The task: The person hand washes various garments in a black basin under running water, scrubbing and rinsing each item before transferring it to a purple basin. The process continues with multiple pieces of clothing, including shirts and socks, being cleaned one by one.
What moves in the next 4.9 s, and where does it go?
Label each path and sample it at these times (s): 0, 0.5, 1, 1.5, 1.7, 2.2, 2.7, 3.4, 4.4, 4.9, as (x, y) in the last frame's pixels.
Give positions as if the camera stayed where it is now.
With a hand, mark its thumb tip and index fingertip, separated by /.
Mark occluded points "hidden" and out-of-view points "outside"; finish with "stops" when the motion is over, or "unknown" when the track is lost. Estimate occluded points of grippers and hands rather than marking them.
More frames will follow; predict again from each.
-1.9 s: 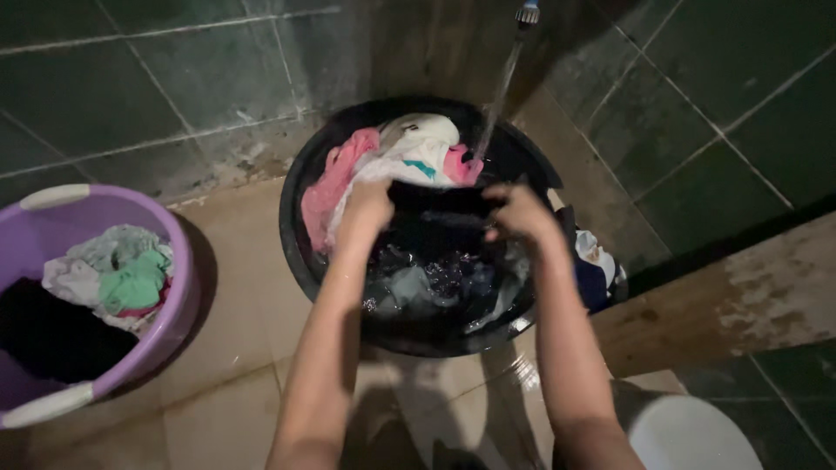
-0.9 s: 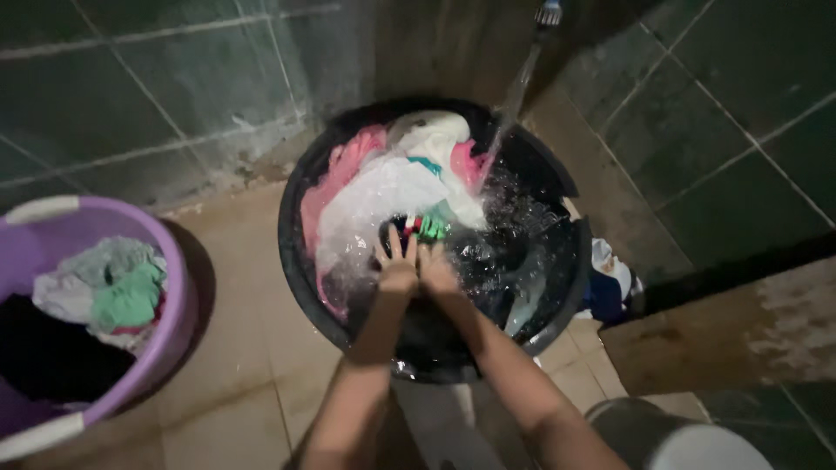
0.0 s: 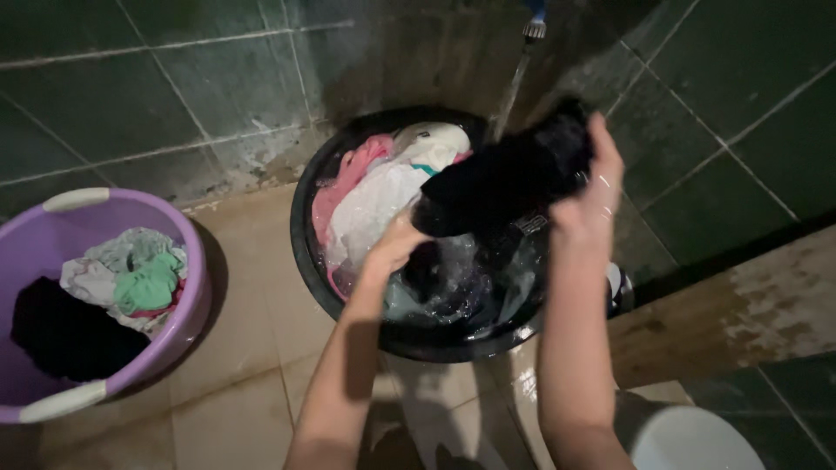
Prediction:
black garment with green and red print: (507, 176) (456, 203) (438, 218) (361, 223) (213, 218) (99, 286) stops
white garment with pink trim: (372, 209) (372, 209) (372, 209) (372, 209) (372, 209) (343, 218) (363, 194) (435, 242) (465, 177) (434, 216)
left hand: (441, 233)/(441, 206) (451, 193)/(437, 173) (434, 196)/(444, 196) (327, 182)/(296, 185) (180, 185)/(131, 195) (233, 234)/(211, 235) (368, 223)/(359, 201) (394, 207)/(388, 219) (408, 130)/(426, 138) (417, 198)/(432, 197)
right hand: (581, 128)/(559, 124) (483, 185)/(464, 179) (429, 216)/(433, 212) (396, 197)/(372, 203) (361, 206)/(348, 213) (346, 265)/(351, 246) (426, 171)/(415, 174) (489, 208)/(490, 210) (493, 204)/(471, 191) (441, 184)/(438, 193)

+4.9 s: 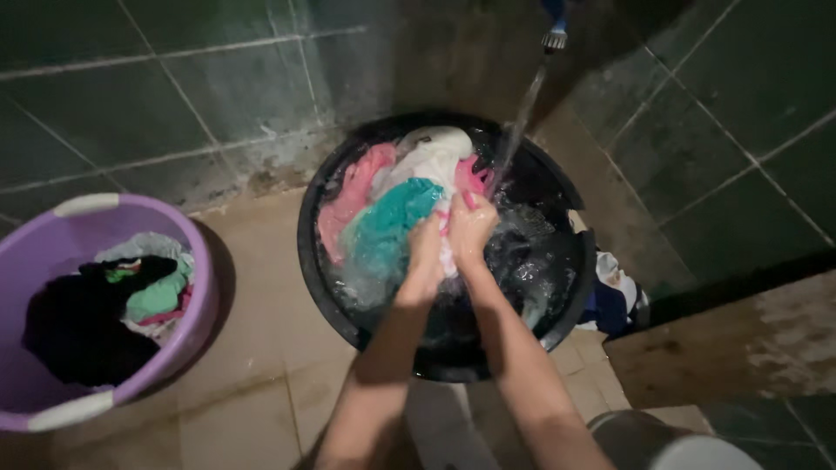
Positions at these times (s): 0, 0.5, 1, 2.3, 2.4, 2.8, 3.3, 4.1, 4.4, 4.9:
white garment with pink trim: (447, 242) (426, 239) (426, 257) (426, 264) (427, 266) (450, 216) (443, 220) (360, 215) (192, 223) (108, 361)
teal shirt with white lettering: (395, 219) (395, 219) (395, 219) (395, 219) (395, 219) (395, 219) (395, 219) (395, 219) (395, 219) (367, 241)
left hand: (427, 208)/(443, 206) (403, 247)/(400, 230) (393, 249)/(390, 242) (438, 286)/(426, 250) (436, 292)/(424, 252) (448, 261)/(423, 221) (438, 220)/(442, 198) (343, 197)/(348, 210) (157, 212)/(158, 216) (197, 254)/(183, 243)
right hand: (453, 196)/(449, 205) (440, 253)/(454, 235) (455, 249)/(461, 247) (418, 268)/(414, 261) (422, 267)/(418, 258) (473, 207)/(468, 189) (461, 194)/(434, 194) (373, 194)/(375, 207) (276, 258)/(274, 257) (372, 272)/(368, 247)

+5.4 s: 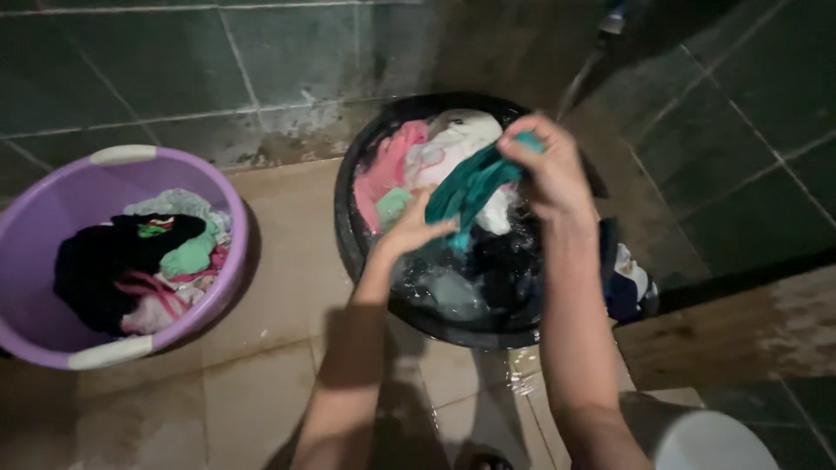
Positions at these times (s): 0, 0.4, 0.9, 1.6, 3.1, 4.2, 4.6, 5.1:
teal shirt with white lettering: (473, 185) (544, 197) (471, 196) (467, 216) (438, 248) (476, 230) (465, 235) (490, 219)
left hand: (450, 228)/(433, 192) (472, 185)/(463, 166) (460, 232)/(453, 215) (522, 190)/(516, 186) (412, 188)/(413, 181) (449, 231)/(439, 210) (439, 245)/(437, 224) (426, 167)/(431, 153)
right hand: (501, 151)/(509, 138) (638, 159)/(673, 122) (479, 230)/(479, 224) (467, 216)/(468, 204) (493, 274)/(483, 272) (465, 236)/(498, 223) (457, 256)/(471, 245) (561, 189)/(569, 193)

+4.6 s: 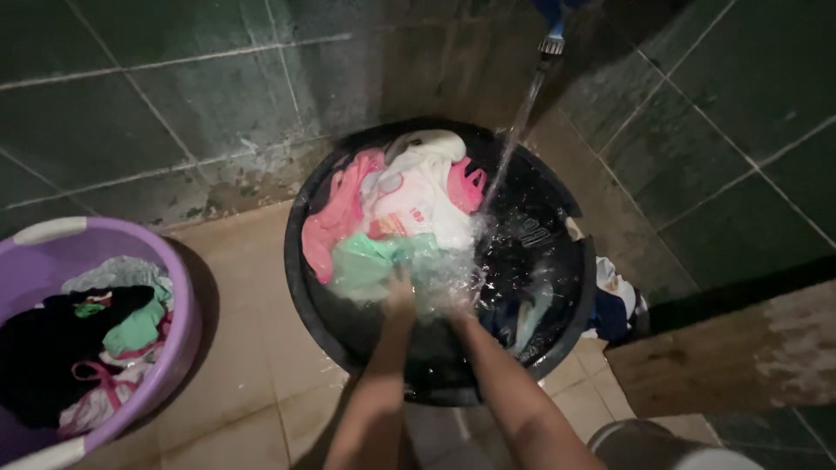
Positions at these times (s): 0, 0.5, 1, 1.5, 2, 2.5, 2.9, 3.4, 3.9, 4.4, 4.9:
teal shirt with white lettering: (431, 272) (439, 268) (446, 283) (455, 271) (451, 225) (451, 253) (436, 228) (398, 282) (96, 253) (84, 356) (84, 356)
mint green garment with pink trim: (366, 264) (366, 264) (366, 264) (366, 264) (366, 264) (366, 264) (366, 264) (366, 264) (376, 261) (381, 235) (442, 272)
left hand: (406, 282)/(402, 260) (372, 214)/(379, 196) (457, 219)/(457, 234) (433, 290)/(428, 266) (462, 296)/(429, 226) (471, 256)/(465, 215) (395, 198)/(409, 191) (388, 243)/(393, 235) (90, 236)/(70, 260) (366, 247)/(356, 216) (393, 231)/(397, 229)
right hand: (428, 291)/(443, 277) (519, 228)/(529, 231) (449, 250)/(486, 209) (429, 292)/(435, 276) (467, 205)/(466, 177) (487, 245)/(451, 258) (464, 197)/(451, 200) (374, 290)/(385, 285) (363, 288)/(368, 264) (433, 152)/(421, 151) (525, 199)/(529, 201)

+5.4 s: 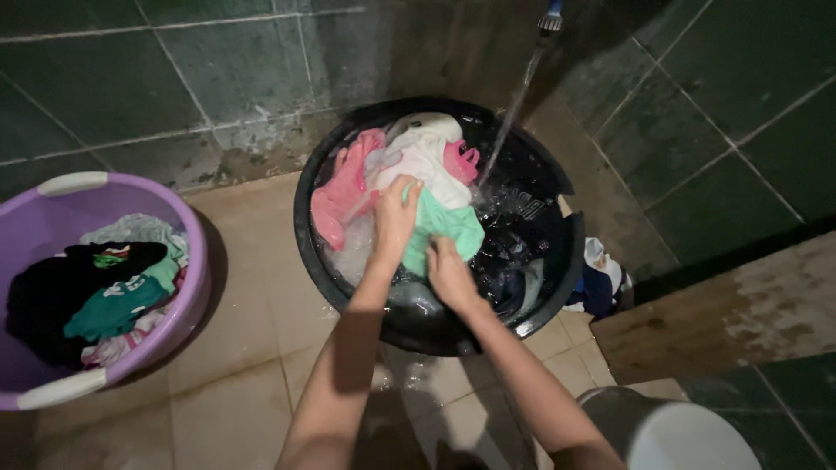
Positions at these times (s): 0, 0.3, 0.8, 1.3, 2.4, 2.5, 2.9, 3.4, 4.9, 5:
mint green garment with pink trim: (441, 228) (452, 229) (471, 222) (452, 220) (415, 230) (422, 220) (439, 234) (437, 235) (432, 185) (428, 187)
left hand: (419, 187)/(416, 184) (435, 218)/(427, 212) (485, 200)/(495, 201) (430, 183)/(419, 190) (375, 169)/(403, 164) (404, 172)/(424, 169) (423, 180)/(446, 194) (420, 227)/(405, 225) (422, 159)/(421, 172) (423, 168)/(417, 180)
right hand: (431, 247)/(435, 236) (471, 242)/(490, 196) (469, 202)/(451, 208) (486, 187)/(463, 179) (496, 212)/(480, 215) (465, 214)/(449, 214) (462, 210)/(433, 209) (458, 246)/(477, 221) (428, 175)/(434, 170) (434, 175)/(433, 176)

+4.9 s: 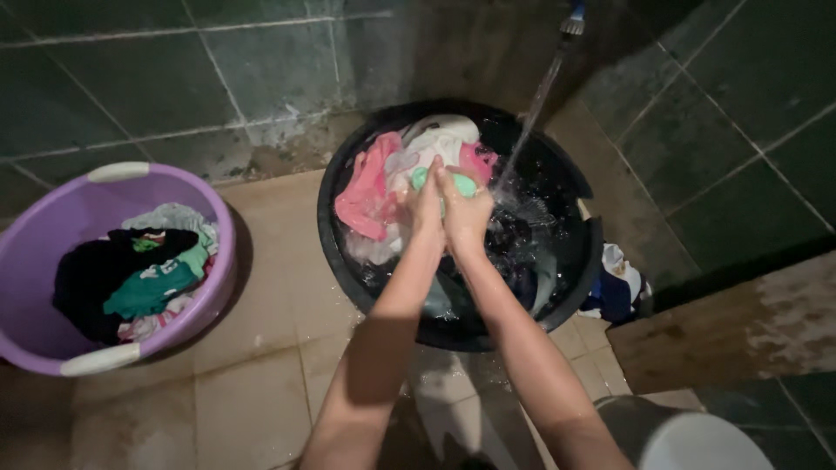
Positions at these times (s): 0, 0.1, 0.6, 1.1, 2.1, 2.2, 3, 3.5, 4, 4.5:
mint green garment with pink trim: (444, 183) (441, 185) (331, 189) (142, 300) (177, 298) stops
pink garment with yellow spots: (367, 187) (367, 187) (367, 187) (347, 190) (478, 221) (474, 221) (445, 234) (440, 204) (452, 220) (430, 223)
left hand: (435, 160)/(433, 173) (436, 168)/(430, 180) (309, 162)/(310, 181) (154, 247)/(165, 257) (425, 200)/(425, 186) (414, 192)/(412, 176) (430, 227)/(426, 226) (418, 149)/(419, 143) (442, 200)/(453, 200) (406, 229)/(401, 216)
right hand: (441, 174)/(446, 170) (447, 175)/(446, 176) (413, 172)/(385, 174) (350, 243)/(356, 226) (557, 180)/(567, 195) (555, 182)/(561, 191) (447, 214)/(452, 208) (461, 174)/(460, 168) (457, 187)/(451, 205) (418, 241)/(435, 212)

